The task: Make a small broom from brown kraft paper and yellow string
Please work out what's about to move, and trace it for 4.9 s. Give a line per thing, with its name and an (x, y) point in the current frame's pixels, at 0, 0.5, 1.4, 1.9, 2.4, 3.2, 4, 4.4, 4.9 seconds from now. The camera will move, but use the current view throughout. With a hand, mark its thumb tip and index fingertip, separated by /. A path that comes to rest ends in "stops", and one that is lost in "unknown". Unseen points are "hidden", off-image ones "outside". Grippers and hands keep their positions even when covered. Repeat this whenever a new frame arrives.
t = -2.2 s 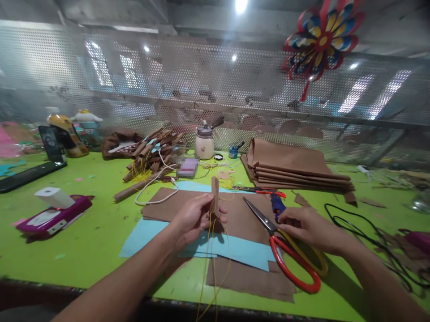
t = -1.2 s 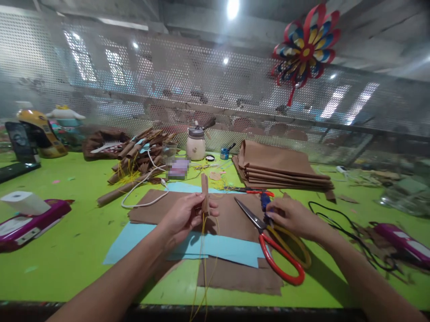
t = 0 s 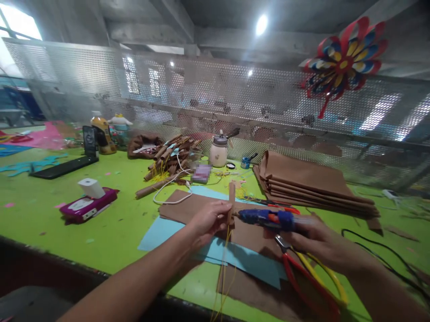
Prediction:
blue hot glue gun: (270, 219) (269, 216) (273, 223) (273, 217) (275, 221) (276, 215) (278, 215) (274, 224) (283, 219)
right hand: (285, 235)/(269, 236) (280, 230)/(271, 237) (284, 239)/(280, 250) (282, 232)/(279, 243) (285, 236)/(281, 249) (286, 229)/(283, 245) (289, 228)/(283, 245) (286, 236)/(279, 252) (291, 228)/(280, 212)

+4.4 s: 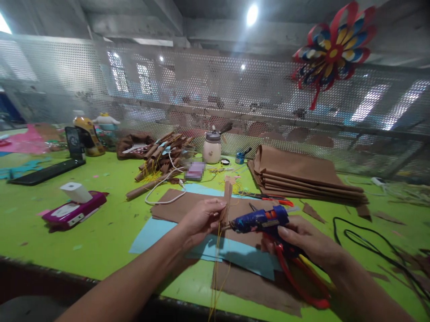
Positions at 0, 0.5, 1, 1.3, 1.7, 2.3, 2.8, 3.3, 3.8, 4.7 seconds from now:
folded brown kraft paper bundle: (226, 202) (225, 199) (226, 199) (228, 198) (226, 202) (223, 204) (221, 205) (218, 207) (221, 205) (228, 211)
blue hot glue gun: (263, 220) (275, 213) (281, 225) stops
long yellow string: (218, 250) (219, 250) (221, 252) (223, 252) (223, 252) (221, 253) (216, 254) (215, 250) (234, 233) (246, 242)
left hand: (230, 206)/(224, 210) (229, 202)/(226, 206) (232, 204)/(227, 207) (233, 206)/(229, 208) (231, 203)/(228, 208) (228, 206)/(224, 211) (226, 207)/(224, 209) (223, 204)/(222, 205) (225, 200)/(224, 205) (229, 207)/(234, 210)
right hand: (278, 231)/(271, 247) (284, 221)/(273, 207) (238, 219)/(237, 200) (227, 219)/(231, 194) (227, 222)/(230, 197) (226, 227)/(219, 214) (225, 237)/(217, 230) unknown

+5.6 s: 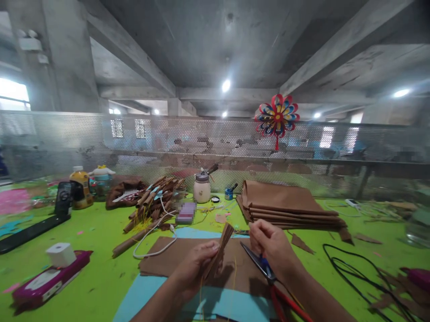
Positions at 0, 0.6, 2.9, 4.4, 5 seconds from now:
folded brown kraft paper bundle: (218, 250) (218, 251) (216, 250) (238, 263) (230, 267)
long yellow string: (235, 267) (234, 271) (229, 297) hidden (220, 313)
left hand: (221, 246)/(220, 255) (220, 246)/(221, 254) (220, 246)/(219, 252) (238, 266)/(235, 274) (234, 261)/(236, 273)
right hand: (253, 225)/(257, 241) (246, 235)/(250, 245) unknown

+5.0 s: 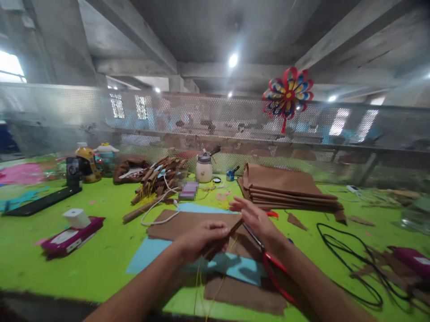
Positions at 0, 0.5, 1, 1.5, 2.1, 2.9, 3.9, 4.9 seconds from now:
folded brown kraft paper bundle: (226, 236) (225, 243) (218, 234) (217, 224) (211, 212) (224, 234) (206, 220) (202, 199)
long yellow string: (215, 270) (202, 300) (251, 215) (253, 185) (188, 251) (238, 212) (246, 200) (183, 256)
left hand: (230, 231)/(231, 241) (228, 233)/(237, 241) (228, 234)/(231, 238) (223, 216)/(227, 226) (216, 210)/(219, 221) (228, 233)/(229, 248) (211, 215)/(217, 227) (207, 191)/(216, 199)
right hand: (242, 216)/(233, 202) (244, 204)/(231, 216) (264, 205)/(262, 207) (273, 170)/(273, 172) (235, 205)/(226, 202) (246, 200)/(246, 206) (272, 189)/(271, 197) (251, 197)/(246, 191)

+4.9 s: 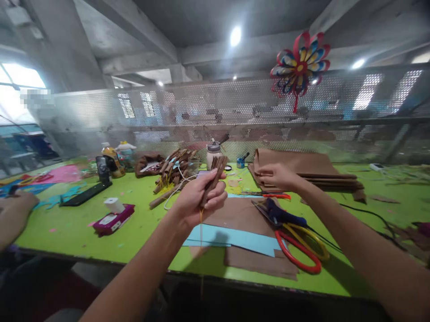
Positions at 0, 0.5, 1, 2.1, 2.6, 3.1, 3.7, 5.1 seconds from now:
folded brown kraft paper bundle: (213, 181) (212, 185) (214, 188) (219, 203) (221, 206) (222, 208) (236, 205) (240, 210)
long yellow string: (202, 229) (234, 197) (227, 256) (259, 260) (184, 193) (270, 194) (245, 208) hidden
left hand: (217, 173)/(226, 180) (214, 175)/(222, 177) (215, 182)/(222, 176) (210, 210)/(208, 212) unknown
right hand: (260, 179)/(254, 173) (240, 179)/(237, 178) (220, 203)/(211, 191) (226, 214)/(221, 221) (226, 203)/(218, 210) (308, 181)/(312, 181) (243, 213)/(238, 204) (241, 215)/(238, 209)

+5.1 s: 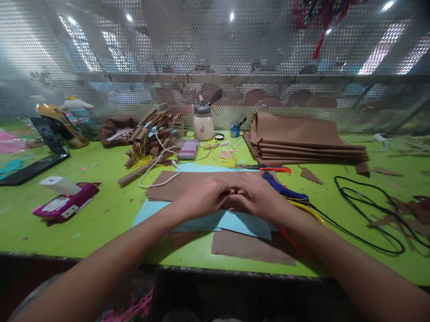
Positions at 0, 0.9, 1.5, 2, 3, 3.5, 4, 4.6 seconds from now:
folded brown kraft paper bundle: (232, 191) (217, 192) (225, 175) (202, 175) (209, 184) (210, 189) stops
blue hot glue gun: (281, 189) (281, 189) (281, 189) (281, 189) (281, 189) (284, 190) (296, 188) (311, 185)
long yellow string: hidden (178, 176) (213, 176) (240, 175) (240, 180) (240, 185) stops
left hand: (230, 197)/(231, 197) (164, 162)/(165, 163) (225, 179)/(223, 181) (207, 176)/(208, 177) (218, 184)/(213, 188) stops
right hand: (233, 198)/(229, 190) (238, 189)/(233, 191) (231, 179)/(226, 174) (280, 180)/(277, 186) (290, 188)/(285, 183) (299, 195)/(289, 188) unknown

